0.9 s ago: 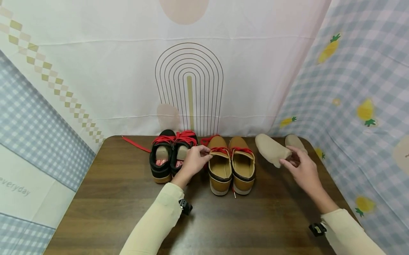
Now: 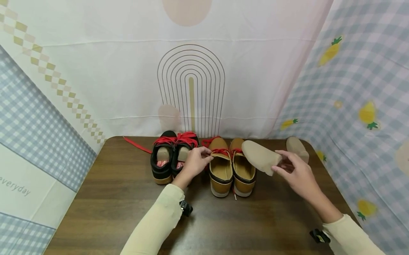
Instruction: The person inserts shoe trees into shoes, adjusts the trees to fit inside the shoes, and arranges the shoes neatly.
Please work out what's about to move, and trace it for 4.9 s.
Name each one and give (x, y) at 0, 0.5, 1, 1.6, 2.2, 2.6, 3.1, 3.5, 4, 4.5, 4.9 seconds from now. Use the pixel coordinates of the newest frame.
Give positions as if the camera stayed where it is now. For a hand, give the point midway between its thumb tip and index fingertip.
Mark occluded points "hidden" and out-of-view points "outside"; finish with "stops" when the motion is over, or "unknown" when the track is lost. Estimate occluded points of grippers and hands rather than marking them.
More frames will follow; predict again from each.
beige shoe tree: (260, 156) (249, 160) (241, 169) (236, 175) (227, 173) (223, 170) (221, 169) stops
right hand: (275, 160) (264, 163) (255, 170) (246, 175) (235, 175) (229, 173) (227, 170) (226, 167) (224, 164) stops

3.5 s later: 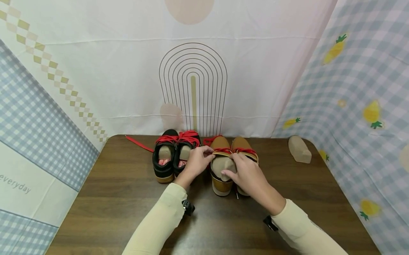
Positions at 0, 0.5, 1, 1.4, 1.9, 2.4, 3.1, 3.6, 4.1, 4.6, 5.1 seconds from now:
right hand: (227, 166) (226, 163) (226, 162) (224, 161) stops

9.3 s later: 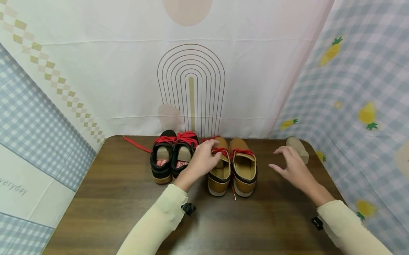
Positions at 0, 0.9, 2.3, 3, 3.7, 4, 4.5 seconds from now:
left hand: (221, 148) (240, 147) (240, 153) stops
right hand: (274, 160) (296, 157) (304, 153) stops

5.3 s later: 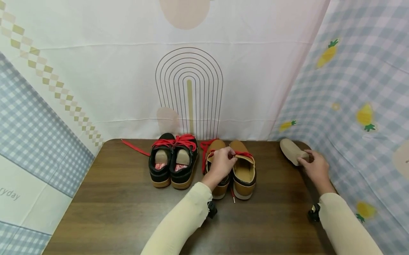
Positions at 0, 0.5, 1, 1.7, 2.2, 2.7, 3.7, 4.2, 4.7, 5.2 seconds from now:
beige shoe tree: (293, 152) (288, 152) (281, 150) (277, 150) (277, 153) (273, 157) (263, 168) (259, 175) (255, 177) (252, 175)
right hand: (302, 154) (299, 154) (293, 153) (290, 153) (290, 156) (288, 160) (277, 169) (273, 176) (267, 179) (261, 178)

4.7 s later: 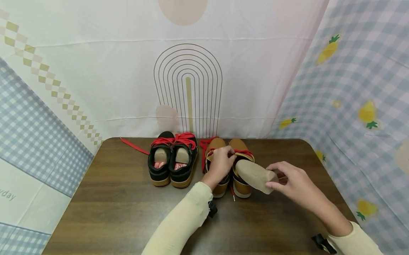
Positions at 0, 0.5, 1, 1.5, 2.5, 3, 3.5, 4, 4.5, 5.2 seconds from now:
beige shoe tree: (255, 176) (252, 174) (247, 172) (246, 172) (245, 170) (244, 169) stops
right hand: (267, 178) (261, 177) (254, 176) (252, 174) (248, 170) (246, 168) (244, 166) stops

